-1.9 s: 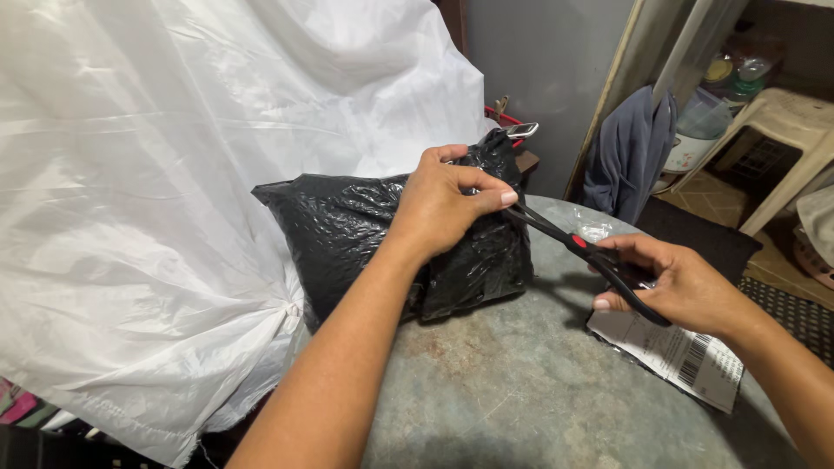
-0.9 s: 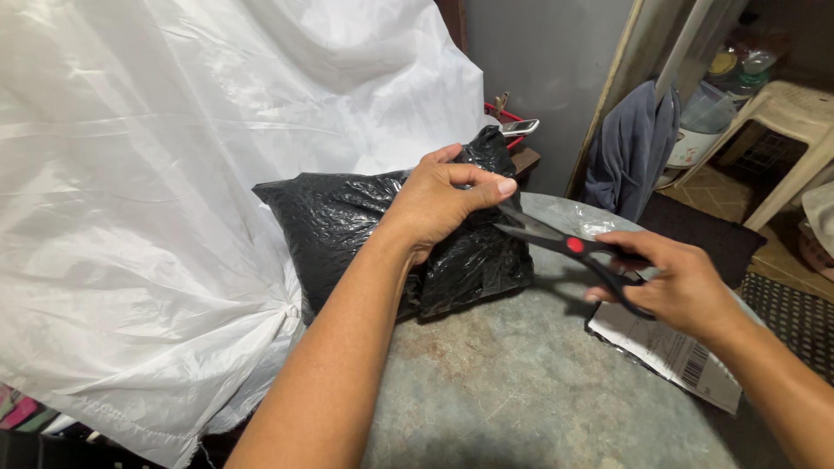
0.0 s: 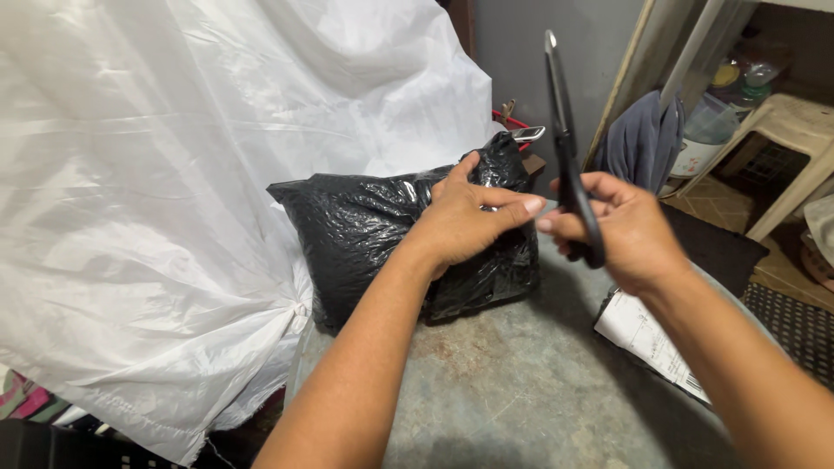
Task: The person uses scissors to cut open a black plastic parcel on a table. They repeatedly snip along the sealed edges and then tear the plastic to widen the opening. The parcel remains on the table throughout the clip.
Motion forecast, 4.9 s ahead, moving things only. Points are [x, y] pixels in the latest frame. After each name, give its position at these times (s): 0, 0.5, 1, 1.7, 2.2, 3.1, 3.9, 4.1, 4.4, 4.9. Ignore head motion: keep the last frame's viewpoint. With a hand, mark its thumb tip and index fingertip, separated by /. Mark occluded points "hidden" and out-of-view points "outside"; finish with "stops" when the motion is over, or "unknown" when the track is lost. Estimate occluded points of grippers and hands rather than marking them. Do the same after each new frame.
black scissors with red pivot: [566, 143] [618, 189] [605, 197] [509, 121] [519, 138] [526, 144] [529, 142] [526, 146] [534, 151] [530, 153]
left hand: [538, 211]/[532, 199] [533, 235]/[516, 188] [498, 213]/[480, 153] [503, 230]/[485, 210] [502, 215]/[511, 186] [506, 239]/[519, 217] [505, 241]/[515, 214] [513, 246]/[506, 225] [517, 254]/[525, 211] [510, 267]/[510, 246]
right hand: [544, 219]/[553, 194] [618, 234]/[628, 221] [606, 241]/[636, 221] [504, 182]/[524, 159] [516, 188]/[526, 178] [520, 186]/[530, 185] [517, 185]/[525, 180] [517, 189]/[527, 185] [524, 198]/[528, 192] [523, 201]/[531, 195]

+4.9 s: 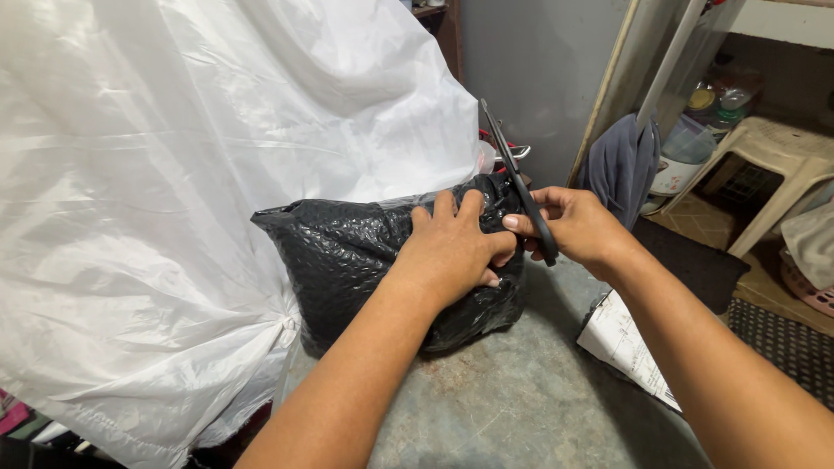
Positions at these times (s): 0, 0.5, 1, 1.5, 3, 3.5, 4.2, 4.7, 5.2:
black plastic parcel: [397, 270] [402, 269] [404, 265] [401, 266] [404, 266] [406, 263] [400, 262] [400, 253] [405, 249]
black scissors with red pivot: [513, 173] [514, 192] [509, 184] [494, 177] [492, 160] [481, 158] [497, 200] [548, 244] [523, 235]
left hand: [496, 284]/[495, 263] [493, 281]/[491, 257] [494, 248]/[471, 249] [485, 249]/[467, 258] [475, 223]/[440, 226] [453, 214]/[445, 226] [453, 198]/[457, 221] [451, 168]/[451, 214] [447, 159]/[455, 205]
right hand: [507, 220]/[515, 213] [502, 254]/[511, 210] [505, 248]/[511, 208] [498, 248]/[516, 206] [485, 220]/[519, 192] [473, 222]/[514, 184] [505, 252]/[517, 223] [572, 316]/[576, 244] [555, 295]/[558, 242]

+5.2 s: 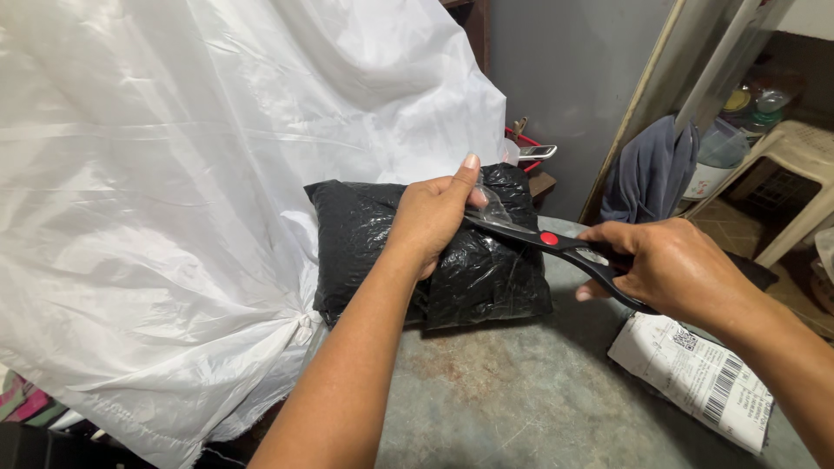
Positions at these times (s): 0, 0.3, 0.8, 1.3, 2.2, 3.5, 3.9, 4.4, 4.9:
black scissors with red pivot: [549, 240] [577, 222] [565, 150] [598, 203] [499, 137] [551, 145] [593, 120] [592, 182] [587, 221]
scrap of clear tape: [489, 203] [491, 192] [549, 198] [610, 253] hidden hidden hidden hidden hidden
left hand: [473, 160]/[479, 207] [467, 152]/[479, 202] [540, 204]/[510, 228] [528, 244]/[508, 226] [500, 239]/[478, 236] [505, 197]/[506, 196] [546, 189]/[546, 194] [537, 193]/[529, 202] [487, 195]/[485, 200]
right hand: [582, 304]/[585, 248] [587, 287]/[609, 248] [554, 223]/[560, 192] [609, 253]/[613, 230] [507, 203]/[532, 160] [537, 209]/[542, 179] [567, 194]/[572, 165] [617, 239]/[622, 215] [627, 249]/[626, 223]

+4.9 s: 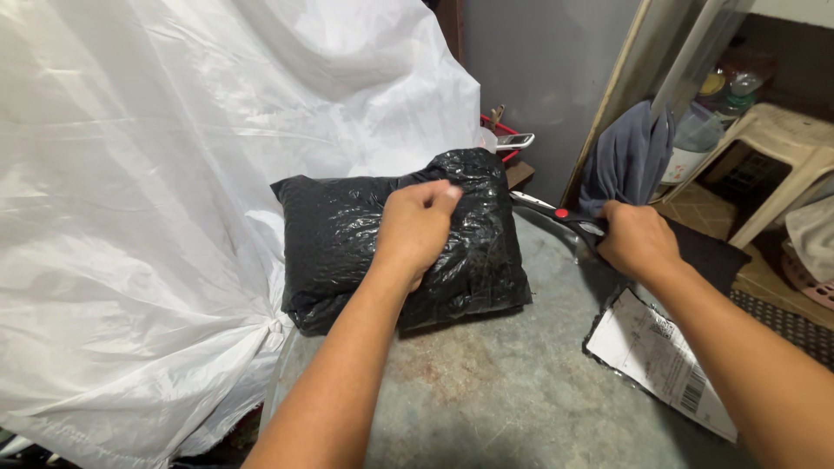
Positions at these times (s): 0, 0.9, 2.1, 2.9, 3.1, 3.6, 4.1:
black scissors with red pivot: [562, 214] [500, 182] [497, 195] [502, 200] [490, 207] [505, 214] [531, 197]
left hand: [456, 191]/[456, 196] [438, 251]/[443, 242] [477, 301]/[451, 231] [477, 293]/[454, 233] stops
right hand: [601, 241]/[601, 215] [503, 244]/[522, 218] [502, 262]/[513, 233] [503, 265]/[517, 243] [504, 268]/[513, 242] [506, 264]/[520, 242] [508, 218]/[516, 198]

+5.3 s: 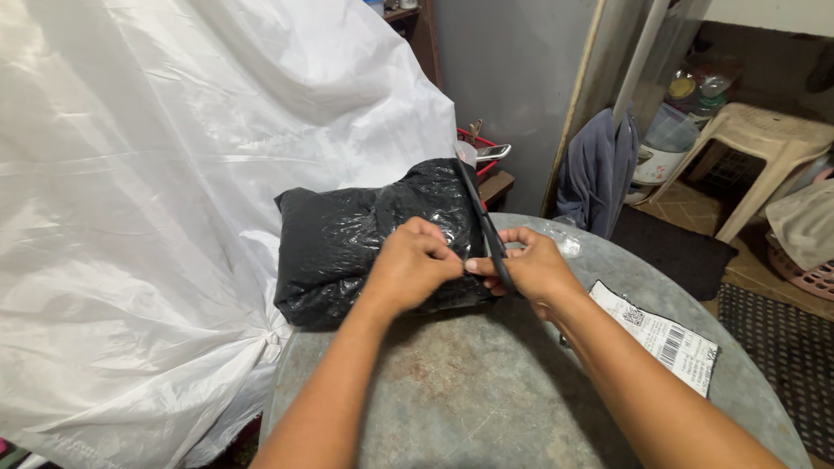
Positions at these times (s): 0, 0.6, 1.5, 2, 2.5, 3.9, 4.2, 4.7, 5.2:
black scissors with red pivot: [482, 215] [479, 213] [467, 207] [475, 204] [454, 188] [441, 205] [449, 229] stops
scrap of clear tape: hidden hidden hidden hidden hidden [424, 213] [443, 196] [440, 198] [472, 183]
left hand: [456, 269]/[453, 263] [468, 269]/[453, 258] [476, 247]/[426, 238] [437, 231]/[426, 243] [459, 219]/[426, 226] [430, 185]/[428, 205] [426, 166]/[443, 198] [376, 150]/[438, 182] [421, 140]/[476, 174]
right hand: [472, 265]/[489, 244] [470, 251]/[486, 241] [470, 238]/[477, 232] [460, 246]/[477, 230] [448, 239]/[473, 224] [453, 258]/[467, 220] [480, 263]/[463, 215] [481, 246]/[478, 232] [511, 180]/[512, 169]

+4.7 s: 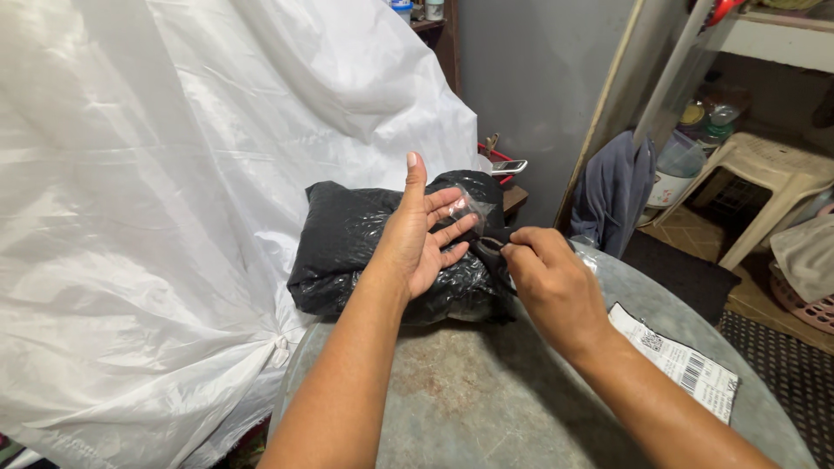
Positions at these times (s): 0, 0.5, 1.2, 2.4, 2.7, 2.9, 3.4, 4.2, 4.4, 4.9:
black plastic parcel: [400, 251] [400, 251] [400, 251] [398, 254] [400, 253] [404, 253] [414, 247] [413, 249] [427, 263] [436, 307]
black scissors with red pivot: [480, 244] [488, 245] [488, 245] [497, 246] [507, 248] [527, 229] [524, 180] [529, 193] [568, 129] [529, 151]
scrap of clear tape: [467, 210] [503, 197] [577, 246] hidden hidden hidden hidden hidden hidden hidden
left hand: [407, 158]/[463, 193] [457, 150]/[505, 187] [539, 181]/[524, 179] [459, 308]/[458, 299] [467, 310]/[459, 294] [479, 256]/[462, 244] [478, 196]/[456, 193] [488, 232]/[475, 223] [481, 173]/[469, 168] [465, 265]/[435, 253]
right hand: [508, 262]/[507, 247] [542, 195]/[542, 184] [587, 238]/[589, 234] [518, 310]/[502, 254] [530, 300]/[513, 269] [531, 277]/[529, 242] [515, 228]/[529, 204] [531, 250]/[534, 216] [562, 202]/[568, 162] [524, 212]/[547, 177]

